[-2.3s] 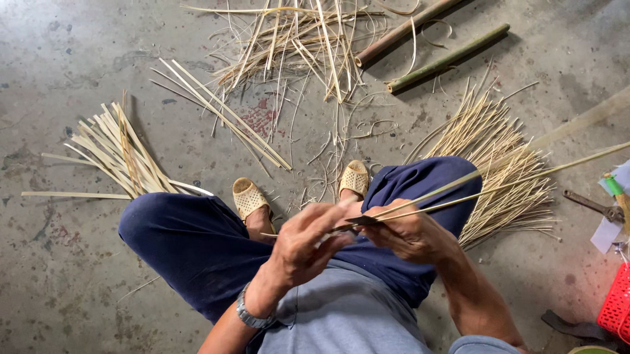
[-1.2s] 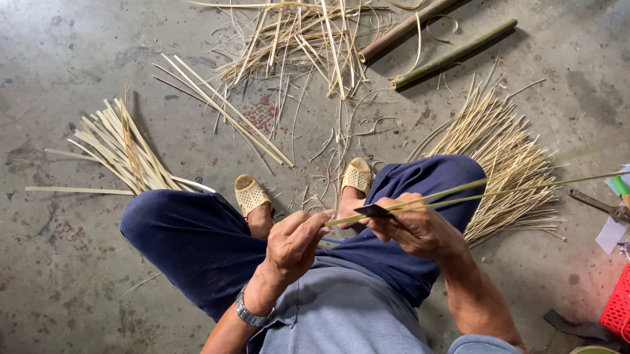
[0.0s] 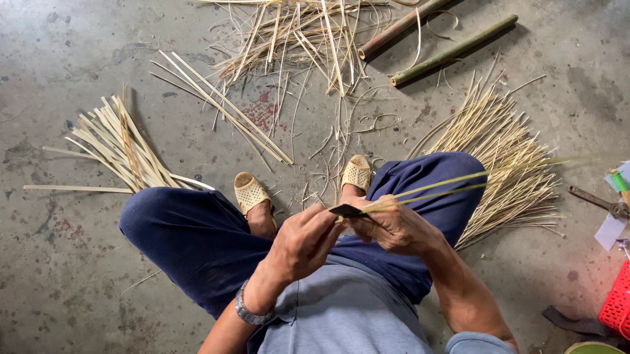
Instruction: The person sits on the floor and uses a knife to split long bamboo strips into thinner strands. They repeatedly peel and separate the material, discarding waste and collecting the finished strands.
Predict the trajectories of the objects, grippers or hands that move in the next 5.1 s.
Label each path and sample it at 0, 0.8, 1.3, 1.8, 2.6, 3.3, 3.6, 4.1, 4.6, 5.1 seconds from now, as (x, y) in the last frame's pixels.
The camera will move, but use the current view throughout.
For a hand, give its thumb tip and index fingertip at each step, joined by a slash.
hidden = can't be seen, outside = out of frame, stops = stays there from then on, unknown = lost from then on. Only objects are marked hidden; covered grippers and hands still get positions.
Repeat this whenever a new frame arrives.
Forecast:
dark-bladed knife: (348, 211) (356, 205) (374, 199) (368, 201) (490, 193) (420, 175) (355, 195) (338, 198) (337, 197) (426, 207)
long thin bamboo strip: (453, 187) (439, 200) (368, 98) (373, 87) (262, 67) (422, 109) (300, 110) (285, 137) (279, 140) (378, 194)
left hand: (339, 227)/(341, 216) (332, 220)/(340, 212) (340, 206)/(342, 198) (335, 199)/(337, 194) (283, 174)/(286, 164) (343, 207)/(343, 198) (276, 72)/(294, 35) outside/(260, 7) (269, 14)/(286, 29) (376, 200)/(380, 190)
right hand: (351, 223)/(355, 225) (355, 220)/(347, 226) (351, 191)/(351, 187) (347, 185)/(345, 188) (478, 162)/(477, 172) (405, 161)/(393, 153) (324, 178)/(325, 172) (315, 195)/(315, 178) (309, 195)/(315, 170) (417, 186)/(409, 188)

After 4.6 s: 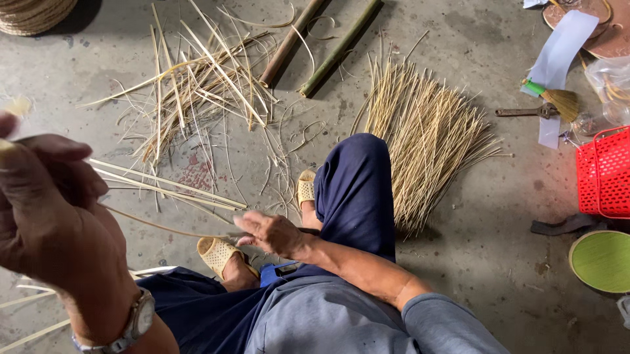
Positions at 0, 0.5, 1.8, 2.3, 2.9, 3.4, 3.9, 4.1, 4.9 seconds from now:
dark-bladed knife: (271, 233) (327, 212) (293, 299) (293, 306) (297, 317) (296, 311) (293, 299) (291, 299) (283, 292)
long thin bamboo strip: (157, 226) (250, 235) (274, 286) (273, 290) (210, 293) (210, 295) (274, 297) (276, 298) (267, 293)
left hand: (18, 161)/(60, 156) (254, 240)/(245, 233) (277, 304)/(265, 292) (273, 306)/(259, 295) (274, 317)/(259, 310) (275, 313)/(262, 308) (278, 313)/(266, 302) (279, 312)/(264, 304) (273, 303)/(259, 297)
right hand: (243, 245)/(238, 220) (308, 199)/(308, 201) (306, 301)/(279, 296) (305, 308)/(278, 292) (317, 308)/(278, 297) (315, 309)/(292, 297) (315, 299)/(301, 293) (312, 302)/(301, 296) (292, 300)/(289, 292)

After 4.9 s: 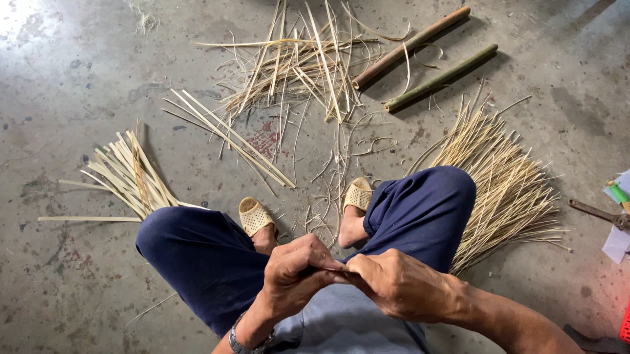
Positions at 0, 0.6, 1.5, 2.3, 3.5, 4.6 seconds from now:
dark-bladed knife: (346, 273) (360, 244) (359, 244) (362, 239) (358, 239) (358, 233)
long thin bamboo strip: (337, 267) (338, 248) (369, 244) (402, 235) (443, 223) (446, 215)
left hand: (344, 279)/(335, 267) (334, 255)/(330, 243) (335, 254)/(333, 244) (336, 251)/(334, 240) (346, 247)/(346, 235) (348, 246)/(347, 233)
right hand: (353, 285)/(354, 276) (359, 261)/(365, 248) (359, 259)/(369, 254) (361, 255)/(364, 245) (363, 254)/(358, 244) (358, 246)/(350, 235)

